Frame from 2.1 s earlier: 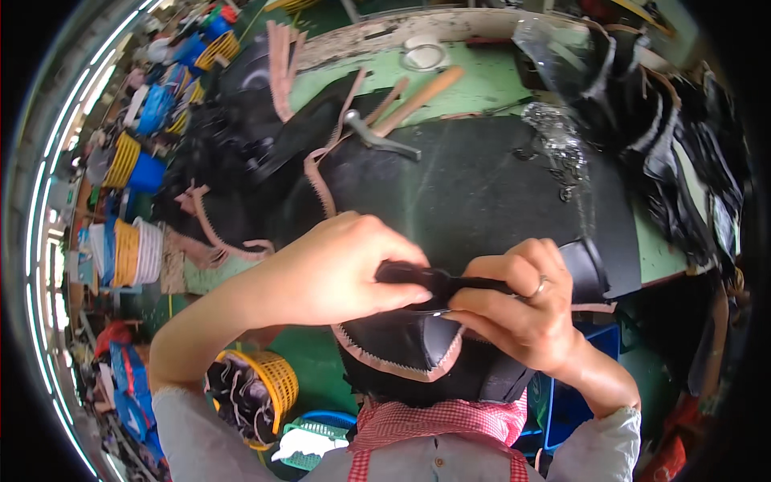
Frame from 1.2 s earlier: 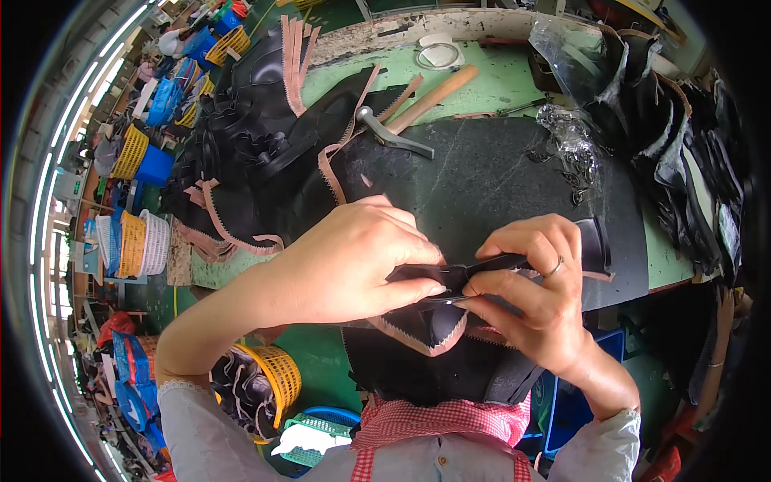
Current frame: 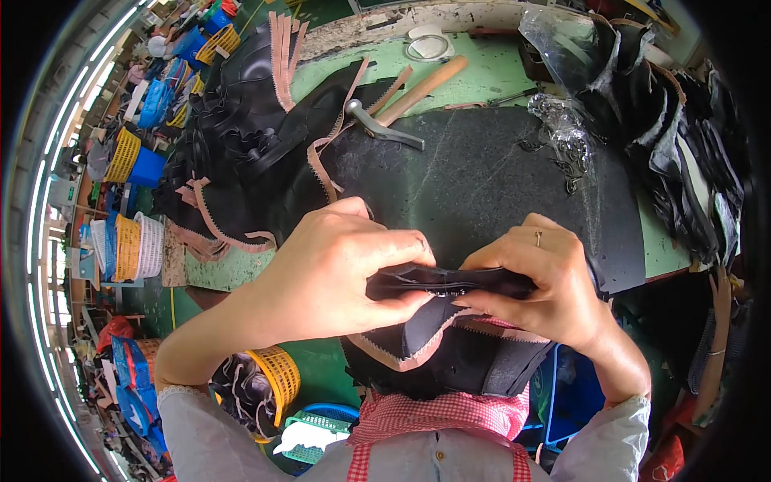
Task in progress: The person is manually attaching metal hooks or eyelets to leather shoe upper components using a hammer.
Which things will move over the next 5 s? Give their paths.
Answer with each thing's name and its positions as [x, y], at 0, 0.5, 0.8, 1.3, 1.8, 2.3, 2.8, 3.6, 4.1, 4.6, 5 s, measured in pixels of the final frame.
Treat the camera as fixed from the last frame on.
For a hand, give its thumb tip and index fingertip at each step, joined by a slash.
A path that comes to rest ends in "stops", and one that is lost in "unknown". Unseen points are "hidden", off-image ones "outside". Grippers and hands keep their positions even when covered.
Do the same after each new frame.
black leather boot upper with tan zigzag trim: [446, 284] [447, 307] [450, 299] [451, 286] [448, 294] [457, 290] [458, 303] [457, 294] [456, 294] [447, 300] [442, 306]
left hand: [413, 302]/[419, 276] [421, 305]/[423, 297] [421, 303]/[423, 322] [426, 292]/[429, 276] [426, 299]/[428, 281] [433, 298]/[429, 282] [433, 308]/[431, 286] [434, 303]/[428, 282] [431, 317]/[423, 298] [411, 309]/[424, 287] [409, 305]/[421, 288]
right hand: [469, 304]/[478, 275] [458, 313]/[470, 285] [462, 317]/[478, 291] [464, 301]/[480, 277] [460, 308]/[467, 281] [473, 316]/[480, 296] [475, 322]/[480, 307] [470, 319]/[480, 306] [455, 314]/[471, 295] [466, 306]/[471, 291] [479, 323]/[471, 302]

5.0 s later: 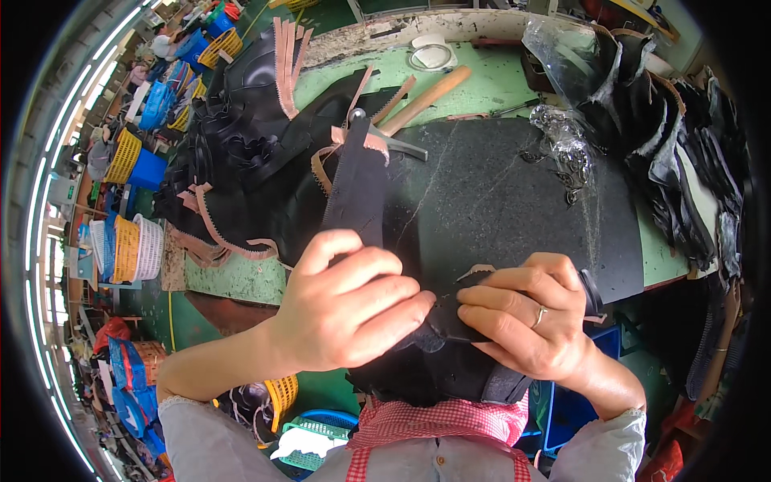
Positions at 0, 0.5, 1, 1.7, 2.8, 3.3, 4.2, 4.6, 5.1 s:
black leather boot upper with tan zigzag trim: [443, 316] [429, 333] [436, 316] [442, 313] [445, 302] [422, 271] [421, 273] [416, 273] [440, 233]
left hand: [411, 315]/[423, 298] [400, 341]/[410, 318] [410, 331]/[408, 307] [417, 332]/[415, 304] [411, 303]/[410, 305] [396, 274]/[402, 270] [399, 295]/[411, 270] [401, 262]/[402, 244] [426, 246]/[423, 232]
right hand: [479, 332]/[472, 313] [459, 343]/[446, 323] [464, 338]/[460, 321] [469, 321]/[470, 289] [483, 323]/[475, 299] [453, 286]/[445, 272] [448, 298]/[437, 268] [437, 337]/[437, 323] [437, 242]/[468, 221]

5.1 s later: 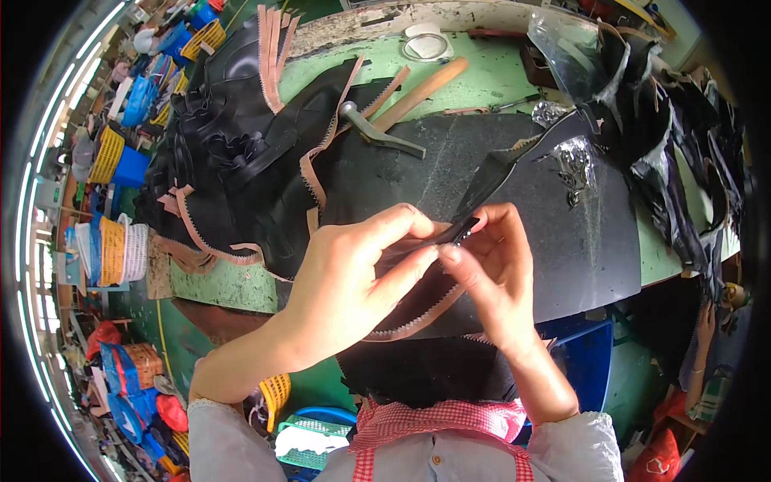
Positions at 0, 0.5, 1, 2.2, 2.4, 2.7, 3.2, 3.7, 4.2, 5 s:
black leather boot upper with tan zigzag trim: [443, 241] [468, 254] [464, 256] [458, 265] [457, 269] [455, 273] [452, 275] [433, 268] [429, 272] [396, 240]
small dark metal buckle: [463, 233] hidden hidden hidden hidden hidden hidden [445, 231] [448, 261] [475, 285]
left hand: [430, 256]/[426, 241] [443, 248]/[454, 230] [453, 246]/[461, 227] [442, 246]/[444, 231] [438, 250]/[440, 235] [434, 257]/[439, 239] [434, 249]/[440, 236] [422, 246]/[426, 220] [426, 253]/[418, 243] [373, 220]/[365, 204]
right hand: [441, 251]/[472, 227] [465, 263]/[480, 234] [451, 263]/[471, 238] [462, 254]/[463, 247] [461, 256]/[461, 252] [460, 259]/[459, 257] [455, 249]/[457, 244] [452, 245]/[449, 236] [449, 254]/[452, 238] [470, 298]/[488, 268]

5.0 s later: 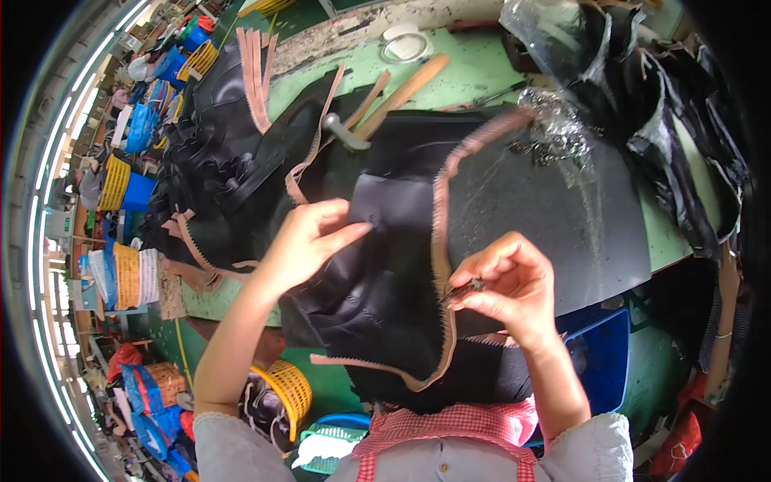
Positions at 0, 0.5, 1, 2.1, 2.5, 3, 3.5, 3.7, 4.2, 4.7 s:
small dark metal buckle: [467, 288] [470, 300] [474, 290] [469, 324] [463, 320] [468, 331] [466, 336] [472, 346] [469, 331] [472, 329]
left hand: [368, 228]/[361, 213] [442, 311]/[453, 292] [463, 321]/[467, 301] [460, 319]/[458, 355] [453, 309]/[452, 347] [459, 312]/[449, 351] [458, 320]/[453, 355] [464, 329]/[443, 361] [427, 305]/[442, 321] [447, 327]/[443, 323]
right hand: [464, 302]/[480, 270] [456, 325]/[471, 289] [474, 299]/[482, 272] [469, 329]/[476, 313] [466, 313]/[469, 304] [468, 321]/[464, 302] [481, 333]/[466, 309] [473, 345]/[466, 324] [472, 340]/[486, 324] [467, 339]/[481, 326]

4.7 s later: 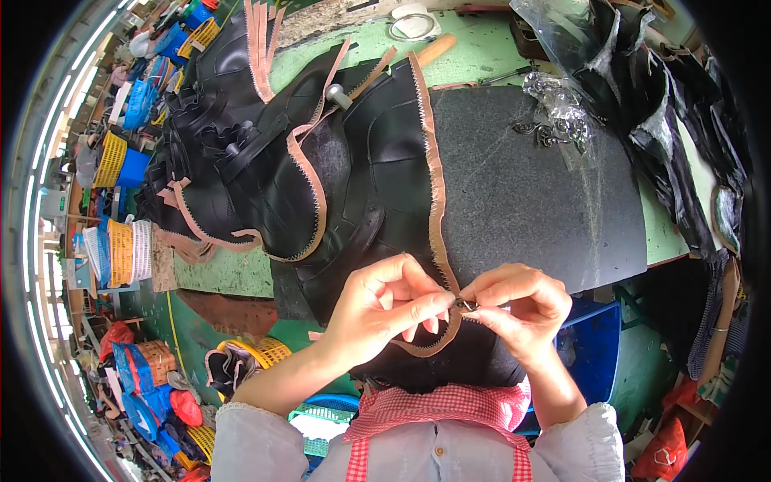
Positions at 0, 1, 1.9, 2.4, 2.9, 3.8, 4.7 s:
black leather boot upper with tan zigzag trim: [392, 224] [403, 237] [437, 256] [444, 257] [448, 301] [458, 311] [471, 323]
small dark metal buckle: [465, 305] [436, 268] [449, 291] [451, 289] hidden hidden hidden
left hand: [439, 302]/[435, 297] [380, 259]/[378, 235] [416, 300]/[400, 296] [422, 297]/[402, 285] [420, 316]/[408, 300] [428, 325]/[433, 313] [440, 335]/[446, 327]
right hand: [460, 315]/[475, 302] [438, 279]/[435, 258] [451, 300]/[451, 279] [454, 290]/[451, 271] [458, 310]/[437, 265] [475, 326]/[459, 285] [485, 322]/[467, 293]

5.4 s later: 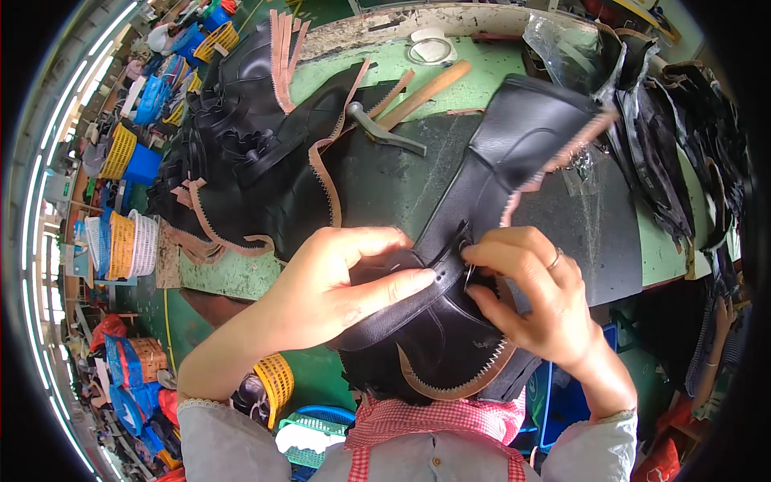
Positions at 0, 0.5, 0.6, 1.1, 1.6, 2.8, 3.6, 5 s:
black leather boot upper with tan zigzag trim: [451, 255] [452, 302] [454, 302] [454, 300] [463, 300] [455, 245] [456, 249] [467, 277]
small dark metal buckle: [467, 268] [471, 316] [474, 318] [471, 319] [471, 325] [481, 253] [479, 262] [486, 301]
left hand: [426, 285]/[413, 275] [424, 338]/[423, 309] [429, 342]/[426, 311] [437, 344]/[423, 312] [437, 342]/[422, 313] [443, 293]/[428, 275] [448, 298]/[432, 282] [458, 314]/[440, 291]
right hand: [477, 291]/[474, 258] [479, 326]/[477, 308] [477, 327]/[480, 311] [474, 326]/[477, 309] [469, 332]/[477, 319] [472, 293]/[477, 269] [472, 294]/[475, 271] [486, 309]/[487, 286]

